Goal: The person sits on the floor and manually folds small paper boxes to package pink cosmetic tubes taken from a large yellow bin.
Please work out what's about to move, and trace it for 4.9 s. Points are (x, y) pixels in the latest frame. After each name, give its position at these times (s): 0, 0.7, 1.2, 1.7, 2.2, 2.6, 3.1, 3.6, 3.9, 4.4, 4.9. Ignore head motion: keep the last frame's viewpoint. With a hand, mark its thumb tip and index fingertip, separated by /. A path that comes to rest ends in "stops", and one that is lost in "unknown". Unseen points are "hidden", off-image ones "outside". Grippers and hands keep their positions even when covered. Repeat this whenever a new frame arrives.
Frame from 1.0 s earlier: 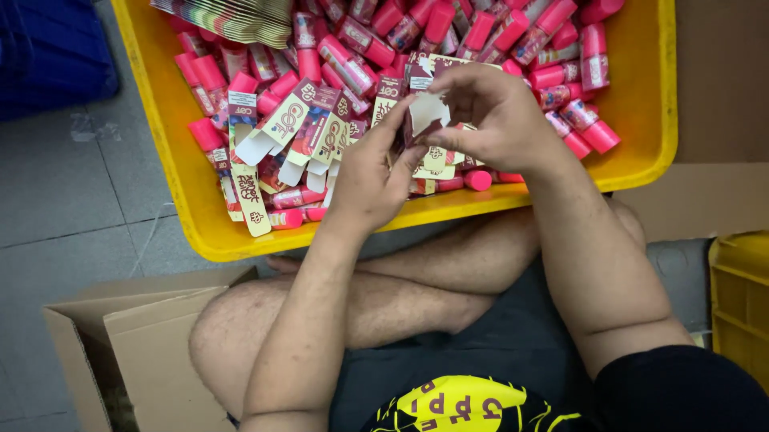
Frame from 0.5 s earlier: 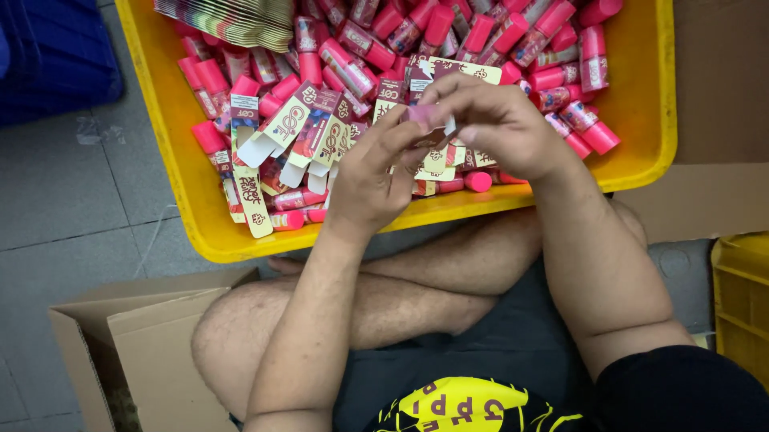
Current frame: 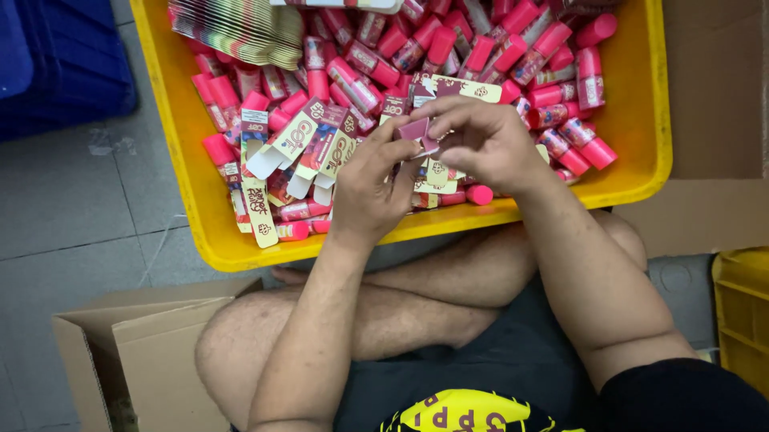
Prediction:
small maroon and cream paper box: (419, 137) (439, 150) (449, 153) (509, 165) (509, 165) hidden hidden hidden hidden hidden hidden
small maroon and cream paper box: (424, 92) (424, 92) (424, 92) (435, 119) (450, 110) (410, 146) (422, 120) (439, 124) (443, 125) stops
left hand: (421, 155)/(419, 151) (433, 160)/(434, 134) (442, 167)/(442, 136) (365, 173)/(360, 134) (418, 148)/(381, 89) (453, 175)/(430, 100) (443, 132)/(410, 98) (433, 145)/(434, 106) (438, 154)/(433, 102) (440, 148)/(446, 137) (433, 147)/(436, 110)
right hand: (436, 160)/(434, 139) (453, 163)/(445, 123) (476, 164)/(446, 109) (428, 134)/(465, 88) (472, 109)/(460, 75) (425, 142)/(423, 125) (429, 146)/(436, 101) (445, 143)/(443, 105) (447, 142)/(445, 126) (447, 127)/(456, 118) (443, 131)/(462, 98)

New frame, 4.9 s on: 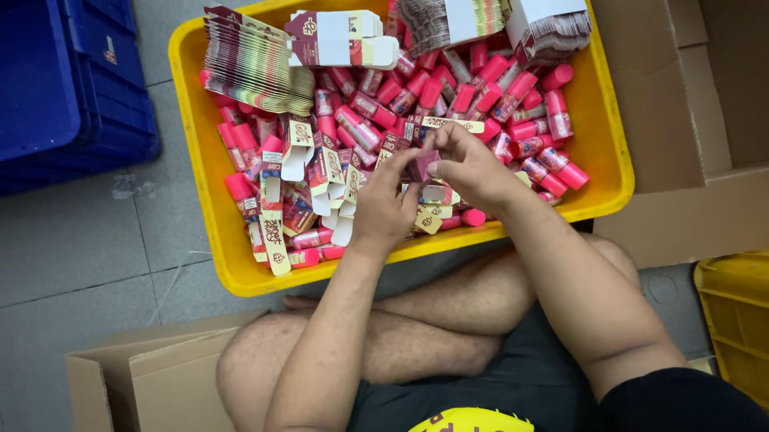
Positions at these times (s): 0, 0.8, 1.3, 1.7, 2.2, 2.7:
small maroon and cream paper box: (425, 167) (431, 169) (433, 171) (407, 155) (353, 165) hidden
fanned stack of flat paper boxes: (257, 65) (257, 65) (257, 65) (257, 65) (230, 63) (244, 67)
left hand: (419, 182)/(418, 151) (424, 181)/(423, 160) (424, 183)/(426, 161) (428, 163)/(390, 135) (347, 161)/(337, 144) (361, 152)/(354, 135)
right hand: (426, 168)/(440, 142) (436, 180)/(434, 142) (443, 180)/(432, 141) (437, 171)/(434, 153) (243, 94)/(233, 54) (236, 69)/(249, 50)

